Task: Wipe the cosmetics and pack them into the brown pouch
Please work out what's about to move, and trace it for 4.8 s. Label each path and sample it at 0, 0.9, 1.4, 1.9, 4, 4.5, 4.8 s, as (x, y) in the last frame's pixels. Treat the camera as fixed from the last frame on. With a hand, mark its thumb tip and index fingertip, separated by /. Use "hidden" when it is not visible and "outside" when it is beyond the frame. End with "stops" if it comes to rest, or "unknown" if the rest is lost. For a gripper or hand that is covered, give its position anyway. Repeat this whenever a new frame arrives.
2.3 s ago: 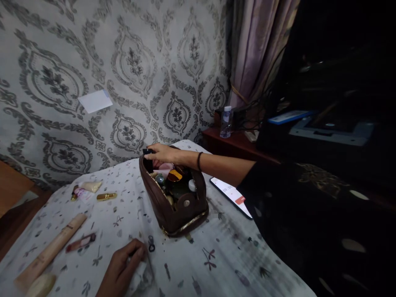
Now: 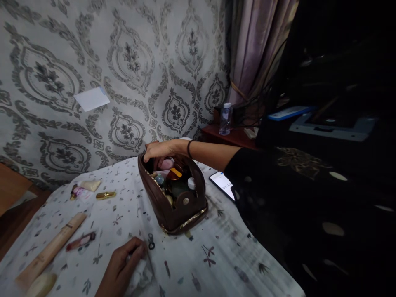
black cosmetic tube: (148, 164) hidden hidden hidden (172, 148) (166, 145) (169, 150)
pink tube with silver cap: (162, 174) hidden hidden hidden (168, 173) (159, 167) (155, 165)
left hand: (144, 245)/(143, 259) (143, 247)/(144, 259) (143, 247)/(144, 259) (143, 245)/(144, 258) (167, 176)/(162, 185) (157, 165)/(149, 170) (152, 162)/(145, 165)

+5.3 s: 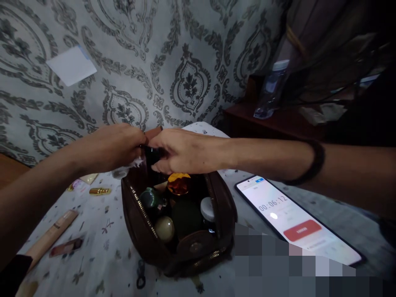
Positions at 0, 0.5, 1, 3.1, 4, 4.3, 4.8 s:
black cosmetic tube: (153, 160) (154, 172) (154, 172) hidden hidden hidden hidden
pink tube with silver cap: (142, 167) (147, 158) (137, 146) (143, 112) (155, 162) (155, 163) (155, 167)
crumpled white wipe: (121, 171) (112, 163) (102, 155) hidden (119, 197) (116, 199) (115, 224)
left hand: (137, 151)/(133, 159) (142, 151)/(143, 154) (113, 128)/(112, 142) unknown
right hand: (157, 167)/(155, 167) (157, 179)/(159, 176) (154, 164)/(157, 172) (159, 127)/(160, 117) (157, 170)/(154, 170) (157, 170)/(149, 166) (158, 175)/(152, 171)

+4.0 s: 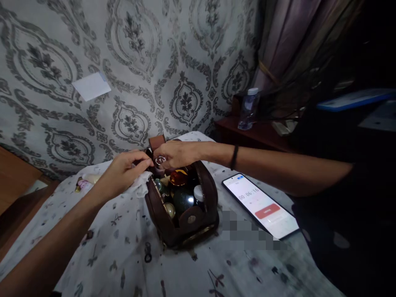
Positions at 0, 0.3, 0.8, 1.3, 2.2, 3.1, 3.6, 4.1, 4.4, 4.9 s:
cream tube with white cap: (93, 178) (93, 178) (93, 178) (93, 178) (93, 178) (93, 178) (92, 190) (91, 208) (90, 225) (116, 247)
small gold cosmetic bottle: (106, 190) (106, 190) (106, 190) (106, 190) (109, 196) (111, 220) (120, 210) stops
crumpled white wipe: (138, 184) (137, 185) (134, 204) (123, 216) hidden (100, 238) (91, 239) (80, 239) (73, 240) (91, 293)
left hand: (152, 160)/(152, 169) (147, 160)/(150, 162) (143, 176)/(141, 178) (132, 194)/(133, 195) (107, 197)/(109, 195) (111, 213)/(108, 223) (96, 182)/(102, 176) (96, 178)/(97, 176) (79, 220)/(81, 221) (92, 247)/(102, 246)
right hand: (163, 167)/(160, 168) (164, 167)/(156, 164) (164, 170)/(159, 168) (167, 167)/(159, 163) (118, 290)/outside (117, 260)/(119, 240) (122, 264)/(116, 261) (124, 263)/(117, 258) (114, 272)/(113, 231) (110, 258)/(115, 251)

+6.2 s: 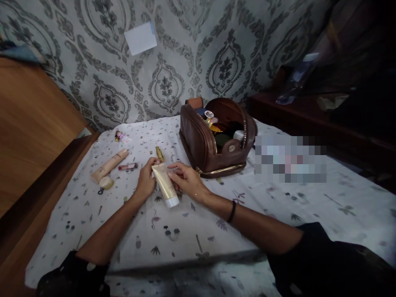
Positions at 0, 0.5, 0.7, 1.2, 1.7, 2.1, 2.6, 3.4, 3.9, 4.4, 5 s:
cream tube with white cap: (165, 185) (160, 185) (158, 186) (156, 187) (155, 185) (156, 185) (162, 187) (150, 196) (159, 198) (150, 200) (158, 183)
crumpled white wipe: (154, 174) (161, 175) (169, 181) (143, 184) (141, 184) (138, 192) (157, 189) (125, 206) (155, 202) (129, 206) (145, 200)
left hand: (160, 166)/(161, 167) (156, 162)/(157, 157) (172, 181)/(173, 177) (141, 186)/(150, 179) (140, 185)/(142, 180) (145, 196)/(138, 193) (160, 188)/(163, 181) (119, 207)/(130, 203) (160, 205)/(159, 189) (140, 209)/(132, 209) (147, 193)/(136, 207)
right hand: (167, 173)/(166, 171) (161, 199)/(162, 185) (166, 194)/(166, 175) (166, 192)/(167, 184) (167, 189)/(166, 182) (165, 187)/(166, 177) (168, 192)/(164, 184) (162, 200)/(162, 192) (164, 203)/(161, 194) (160, 202)/(160, 192) (167, 172)/(162, 170)

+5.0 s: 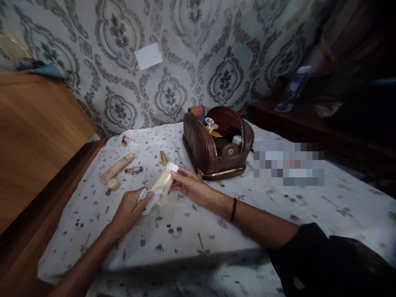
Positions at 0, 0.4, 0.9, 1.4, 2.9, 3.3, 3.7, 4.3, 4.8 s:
cream tube with white cap: (163, 183) (169, 201) (167, 193) (176, 174) (197, 83) (209, 108) (222, 98) (208, 94) (208, 94)
crumpled white wipe: (150, 198) (164, 175) (159, 171) (155, 189) (186, 114) (195, 126) (185, 130) (156, 160) (157, 168)
left hand: (152, 191)/(142, 205) (165, 174)/(162, 169) (161, 164)/(156, 178) (169, 187)/(166, 194) (190, 105)/(187, 114) (214, 110)/(208, 115) (198, 114)/(197, 117) (164, 154)/(161, 158) (163, 159)/(160, 165)
right hand: (171, 172)/(166, 171) (165, 188)/(168, 183) (164, 192)/(168, 184) (180, 167)/(177, 157) (218, 92)/(226, 89) (214, 103)/(221, 105) (239, 70)/(243, 83) (217, 81)/(219, 81) (219, 82)/(215, 83)

